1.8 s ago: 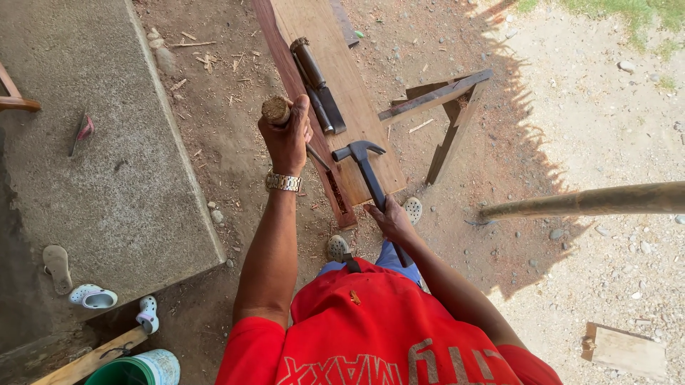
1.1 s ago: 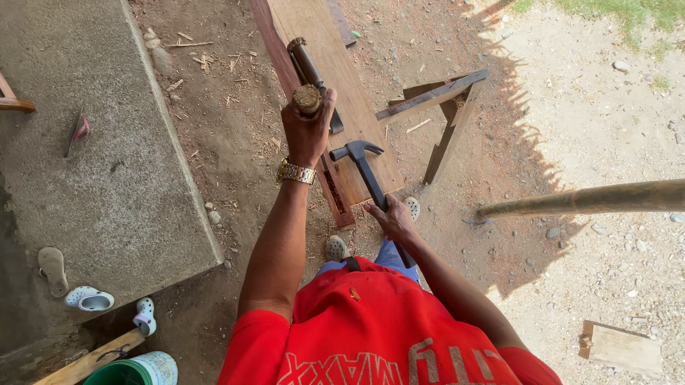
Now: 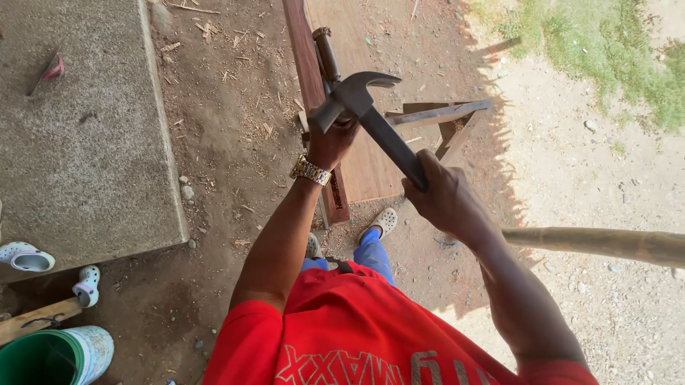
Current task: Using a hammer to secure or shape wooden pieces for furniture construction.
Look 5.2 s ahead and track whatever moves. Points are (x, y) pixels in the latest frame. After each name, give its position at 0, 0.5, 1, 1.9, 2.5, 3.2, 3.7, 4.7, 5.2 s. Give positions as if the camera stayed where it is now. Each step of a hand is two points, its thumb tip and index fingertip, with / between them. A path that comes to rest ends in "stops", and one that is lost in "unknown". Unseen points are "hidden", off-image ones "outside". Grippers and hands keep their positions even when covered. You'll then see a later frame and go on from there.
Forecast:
black claw hammer: (383, 135) (541, 198) (387, 143) (387, 149) (578, 149) (631, 113) (374, 156) (432, 184) (429, 191)
narrow chisel with worn wooden handle: (341, 124) (344, 122) (347, 130) (355, 133) (355, 127) (348, 132) (349, 121) (350, 101) (320, 97)
left hand: (363, 116)/(355, 107) (368, 111)/(359, 115) (369, 120)/(363, 110) (376, 126)/(367, 125) (380, 119)/(369, 127) (373, 124)/(362, 131) (373, 132)/(364, 132) (379, 99)/(366, 114) (348, 80)/(329, 98)
right hand: (408, 178)/(424, 173) (606, 144)/(596, 170) (409, 186)/(420, 181) (406, 191)/(420, 185) (603, 158)/(553, 159) (527, 143)/(543, 146) (396, 195)/(407, 186) (409, 213)/(422, 211) (411, 218)/(420, 213)

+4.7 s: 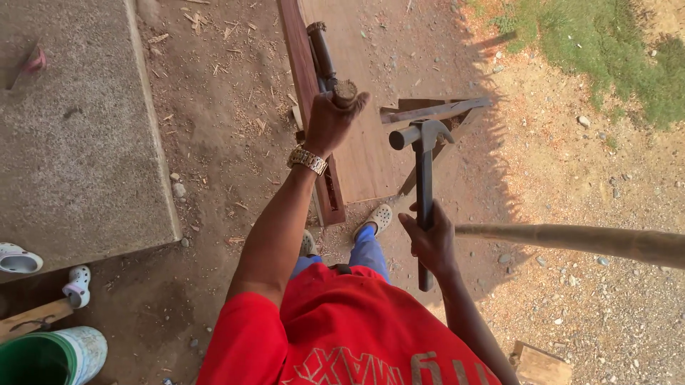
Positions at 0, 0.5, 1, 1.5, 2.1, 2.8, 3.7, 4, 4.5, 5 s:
black claw hammer: (424, 186) (421, 192) (412, 195) stops
narrow chisel with worn wooden handle: (341, 104) (311, 101) (297, 115) (297, 115) (296, 115) (297, 113) (290, 113) (289, 113) (288, 112) (300, 112)
left hand: (371, 102)/(358, 117) (339, 84)/(320, 102) (312, 82)/(300, 94) (310, 81)/(300, 94) (309, 80)/(299, 94) (310, 78)/(301, 91) (300, 76)/(291, 87) (299, 75)/(290, 88) (297, 75)/(289, 86) (317, 78)/(307, 95)
right hand: (402, 215)/(414, 212) (403, 219)/(413, 214) (398, 224)/(407, 218) stops

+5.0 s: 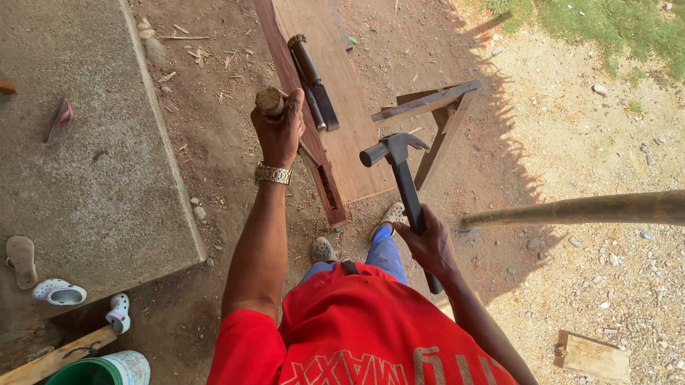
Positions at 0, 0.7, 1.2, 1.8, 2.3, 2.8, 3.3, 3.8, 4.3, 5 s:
black claw hammer: (407, 190) (413, 185) (410, 154) (356, 146) (484, 72) (352, 150) (562, 136) (355, 145) (466, 86) (395, 134)
narrow chisel with worn wooden handle: (287, 126) (309, 111) (311, 117) (317, 131) (316, 127) (322, 139) (316, 135) (322, 138) stops
left hand: (297, 92)/(292, 110) (330, 91)/(326, 99) (335, 101)/(329, 105) (336, 116)/(327, 110) (337, 111)/(331, 121) (339, 125)/(329, 117) (336, 119)/(328, 131) (339, 131)/(328, 122) (343, 128)/(334, 136) (343, 128)/(333, 134)
right hand: (396, 224)/(407, 216) (400, 220)/(412, 211) (397, 202)/(410, 188) (374, 186)/(392, 175) (415, 143)/(443, 118) (379, 187)/(386, 177) (481, 99)/(504, 93) (377, 188)/(392, 177) (407, 160)/(417, 151) (391, 176)/(405, 168)

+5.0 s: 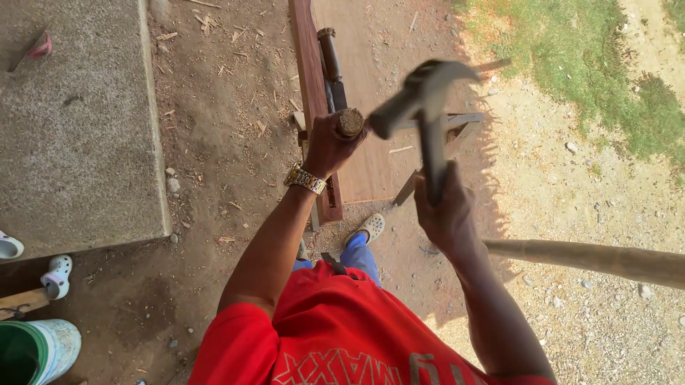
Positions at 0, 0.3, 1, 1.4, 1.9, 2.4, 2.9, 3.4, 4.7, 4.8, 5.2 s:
black claw hammer: (431, 141) (415, 158) (521, 198) (503, 188) (492, 191) (488, 191) (482, 193) (478, 190) (469, 189) (467, 189) (459, 184)
narrow chisel with worn wooden handle: (347, 130) (347, 144) (324, 137) (309, 129) (303, 128) (303, 127) (307, 125) (302, 126) (344, 117) (344, 118) (352, 118)
left hand: (373, 125)/(359, 129) (375, 146)/(366, 141) (349, 121)/(340, 130) (319, 103)/(309, 117) (306, 97)/(298, 111) (307, 96)/(298, 111) (314, 96)/(303, 108) (305, 93)/(296, 107) (370, 105)/(356, 118) (372, 106)/(360, 116) (381, 110)/(369, 117)
right hand: (418, 181)/(432, 176) (409, 205)/(425, 200) (468, 206)/(482, 210) (457, 207)/(469, 205) (451, 211)/(462, 209) (447, 212)/(459, 211) (444, 214)/(456, 213) (443, 214)/(454, 213) (437, 214)/(449, 213) (436, 214)/(448, 213) (430, 211)/(443, 207)

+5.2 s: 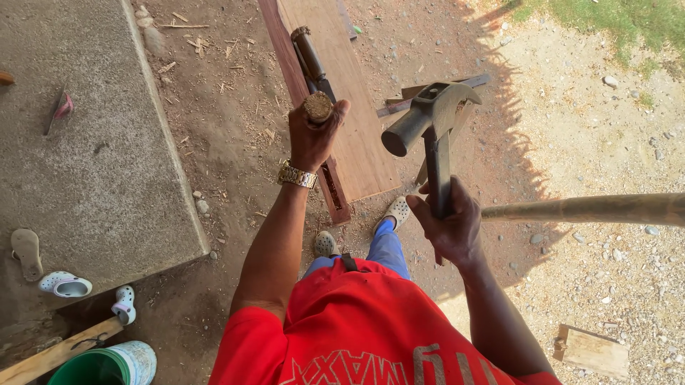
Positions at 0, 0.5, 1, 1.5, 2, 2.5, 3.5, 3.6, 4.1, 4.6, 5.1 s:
black claw hammer: (438, 165) (433, 148) (422, 142) (427, 135) (371, 142) (457, 133) (373, 155) (384, 142) (366, 145) (568, 145) (429, 116)
narrow chisel with worn wooden handle: (319, 118) (322, 116) (311, 119) (325, 118) (332, 131) (333, 131) (334, 145) (330, 140) stops
left hand: (346, 103)/(337, 112) (349, 103)/(339, 111) (334, 107)/(328, 113) (352, 115)/(341, 108) (350, 125)/(335, 112) (356, 121)/(345, 127) (352, 138)/(340, 132) (352, 132)/(341, 131) (353, 128)/(349, 124) (359, 127)/(351, 134) (356, 127)/(348, 133)
right hand: (412, 198)/(426, 192) (412, 186)/(430, 177) (404, 181)/(427, 173) (407, 176)/(433, 169) (388, 184)/(407, 174) (411, 165)/(430, 156) (400, 188)/(407, 179) (403, 184)/(416, 177) (397, 181)/(400, 179) (436, 151)/(447, 150) (409, 169)/(425, 156)

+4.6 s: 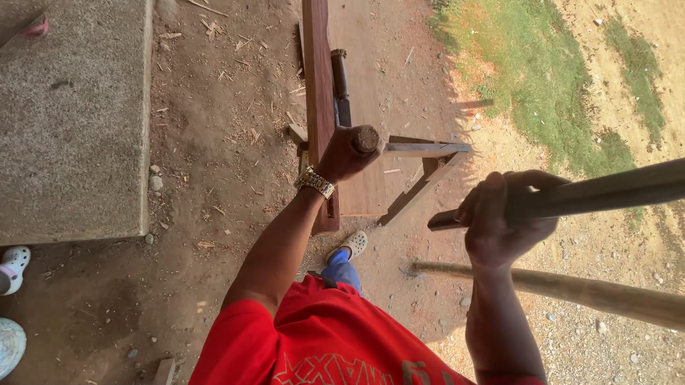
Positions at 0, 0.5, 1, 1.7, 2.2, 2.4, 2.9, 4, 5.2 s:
black claw hammer: (594, 195) (474, 149) (388, 168) (382, 173) (382, 170) (397, 177) (420, 198) (419, 200) (407, 218)
narrow chisel with worn wooden handle: (362, 145) (356, 145) (350, 153) (347, 153) (346, 152) (346, 194) (341, 171) (330, 155) (344, 164)
left hand: (385, 144)/(373, 148) (382, 143)/(369, 146) (374, 150)/(366, 150) (367, 154)/(359, 149) (368, 152)/(359, 144) (367, 185)/(352, 187) (366, 170)/(344, 175) (359, 146)/(344, 155) (375, 160)/(349, 160)
right hand: (481, 178)/(490, 179) (443, 189)/(461, 181) (405, 205)/(412, 199) (402, 210)/(409, 199) (402, 206)/(409, 196) (398, 210)/(409, 206) (407, 221)/(418, 215) (408, 225)/(423, 225) (402, 230)/(418, 216)

